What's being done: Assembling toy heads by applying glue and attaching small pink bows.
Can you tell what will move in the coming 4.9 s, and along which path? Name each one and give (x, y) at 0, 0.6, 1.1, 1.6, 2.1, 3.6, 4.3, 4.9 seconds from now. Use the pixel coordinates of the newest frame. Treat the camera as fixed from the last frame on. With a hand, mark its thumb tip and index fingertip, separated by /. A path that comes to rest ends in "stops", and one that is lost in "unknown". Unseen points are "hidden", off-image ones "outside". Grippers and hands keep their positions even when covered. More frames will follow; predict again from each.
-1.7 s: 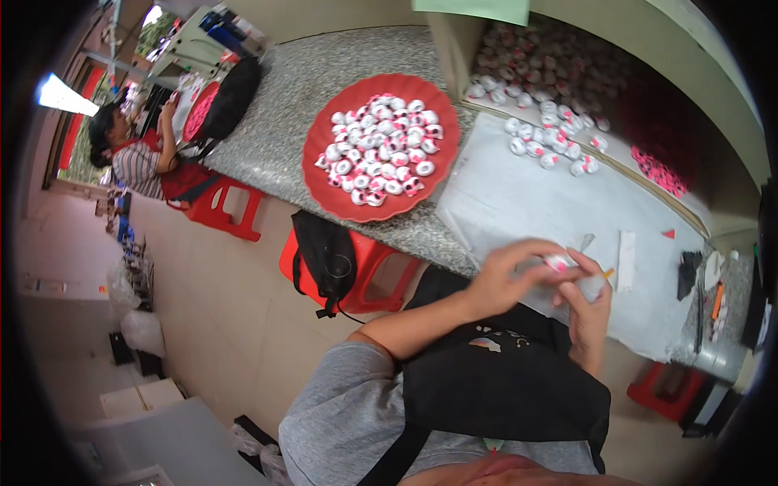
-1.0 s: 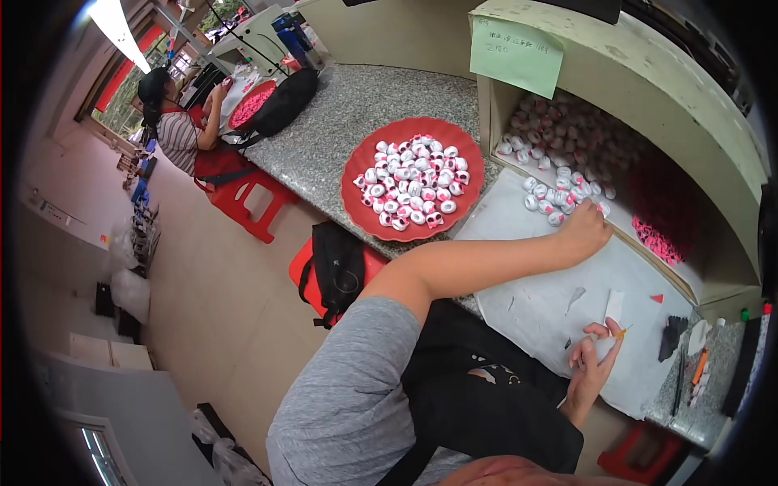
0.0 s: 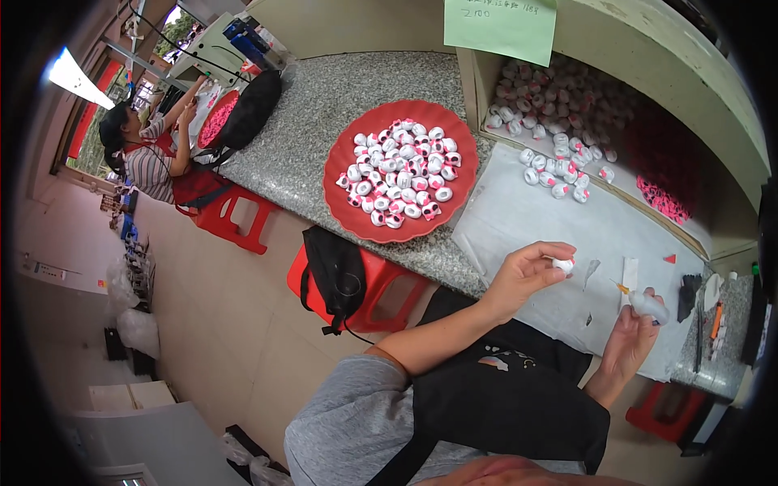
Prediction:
glue bottle with orange nozzle: (648, 306) (614, 341) (606, 343) (607, 344) (606, 342) (648, 168) (609, 311) (599, 312)
white toy head with pink bow: (563, 265) (567, 277) (566, 279) (566, 280) (566, 284) (546, 255) (566, 280) (568, 287)
left hand: (562, 272)/(568, 254) (561, 293)/(569, 260) unknown
right hand: (649, 313)/(655, 295) (593, 344)/(628, 338) (578, 345)/(614, 339) (577, 343)/(617, 338) (579, 348)/(615, 338) (639, 174)/(644, 166) (581, 302)/(587, 298) (573, 305)/(584, 291)

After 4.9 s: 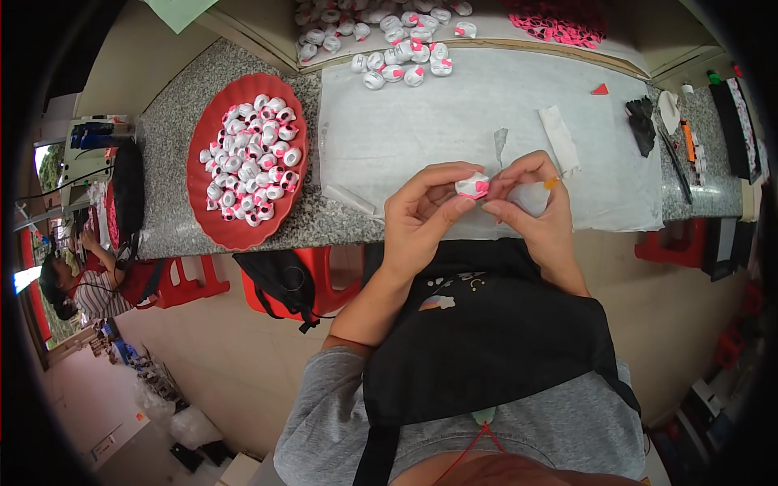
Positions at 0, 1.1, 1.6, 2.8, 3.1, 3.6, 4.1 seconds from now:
glue bottle with orange nozzle: (530, 197) (531, 200) (533, 207) (565, 176) (607, 183) (564, 237) (557, 240)
white toy head with pink bow: (472, 186) (484, 193) (487, 206) hidden hidden hidden hidden
white toy head with pink bow: (441, 67) (441, 67) (441, 67) (450, 142) (467, 162) (468, 172) (472, 172)
left hand: (470, 203)/(470, 170) (474, 206)/(476, 179) (479, 221)/(477, 197) (454, 154)/(452, 128) (471, 177)/(465, 145) (468, 189)/(457, 148) (472, 191)/(463, 150)
right hand: (490, 203)/(498, 180) (493, 204)/(487, 179) (492, 215)/(487, 189) (566, 193)/(568, 151) (601, 195)/(614, 173) (527, 250)/(574, 227) (523, 258)/(565, 232)

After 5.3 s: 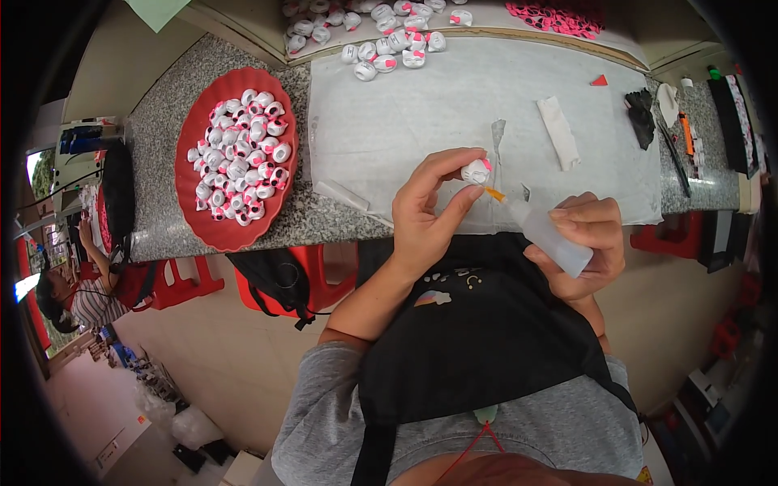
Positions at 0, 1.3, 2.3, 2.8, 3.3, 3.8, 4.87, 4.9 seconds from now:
glue bottle with orange nozzle: (554, 238) outside (509, 158) (552, 181) (541, 179) (527, 194) stops
white toy head with pink bow: (475, 171) (421, 149) (458, 176) (481, 167) (484, 173) (489, 187) stops
tiny pink toy sunglasses: hidden hidden (471, 165) (495, 185) (483, 181) (485, 198) stops
left hand: (476, 191)/(473, 153) (409, 161)/(394, 125) (440, 183)/(432, 141) (471, 185)/(463, 147) (477, 193)/(474, 156) (474, 205)/(477, 172) (482, 205)/(482, 176) (483, 206)/(483, 177)
right hand: (520, 252)/(562, 227) (494, 12)/(499, 9) (486, 171)/(489, 159) (512, 188)/(520, 182) (500, 185)/(507, 181) (488, 207)/(487, 167) (497, 203)/(496, 171) (498, 205)/(494, 174)

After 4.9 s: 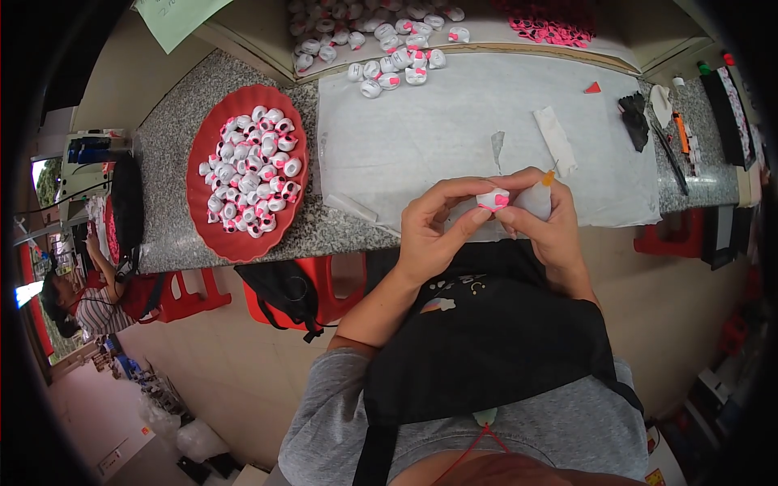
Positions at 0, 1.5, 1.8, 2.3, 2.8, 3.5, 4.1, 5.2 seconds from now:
glue bottle with orange nozzle: (534, 200) (553, 187) (594, 187) (568, 231) (559, 234) (560, 235) (554, 239) (541, 23)
white toy head with pink bow: (371, 89) (433, 139) (479, 163) (471, 172) (473, 172) (476, 175) (477, 179) (436, 160)
left hand: (488, 216)/(488, 188) (424, 136)/(424, 123) (472, 175)/(473, 142) (475, 192)/(461, 149) (475, 193)/(462, 150) (479, 195)/(467, 153) (482, 198)/(476, 162) (442, 176)/(426, 140)
right hand: (502, 214)/(498, 185) (552, 200)/(541, 165) (588, 203)/(598, 178) (537, 251)/(583, 219) (526, 251)/(572, 227) (523, 250)/(571, 228) (521, 257)/(563, 230) (536, 30)/(542, 22)

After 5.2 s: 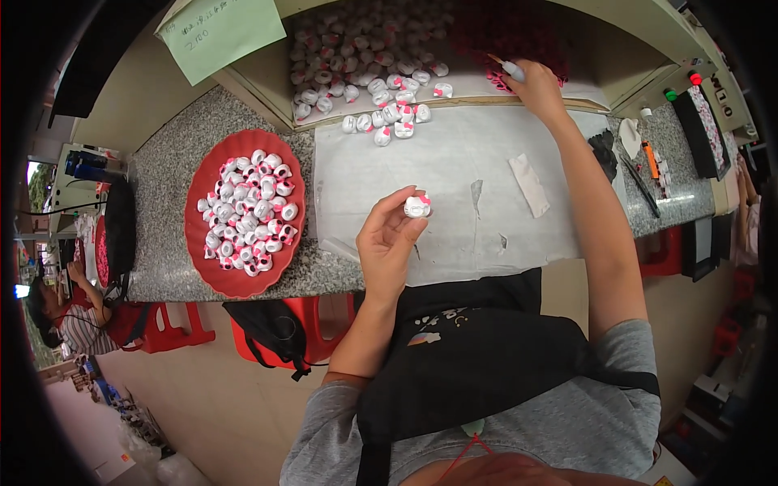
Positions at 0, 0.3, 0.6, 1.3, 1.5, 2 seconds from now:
glue bottle with orange nozzle: (513, 70) (548, 92) (511, 200) (528, 227) (525, 231) (516, 234)
white toy head with pink bow: (418, 207) (427, 205) (459, 217) (472, 228) (475, 230) (477, 234)
tiny pink toy sunglasses: hidden (514, 91) (472, 208) (480, 235) (479, 236) (478, 244)
left hand: (424, 221)/(410, 189) (433, 220)/(420, 188) (461, 233)/(453, 197) (466, 240)/(472, 214) (472, 244)/(476, 218) (469, 249)/(472, 222)
right hand: (508, 78)/(514, 69) (520, 101)/(522, 100) (480, 212)/(483, 208) (493, 238)/(497, 233) (491, 239)/(498, 230) (483, 250)/(482, 215)

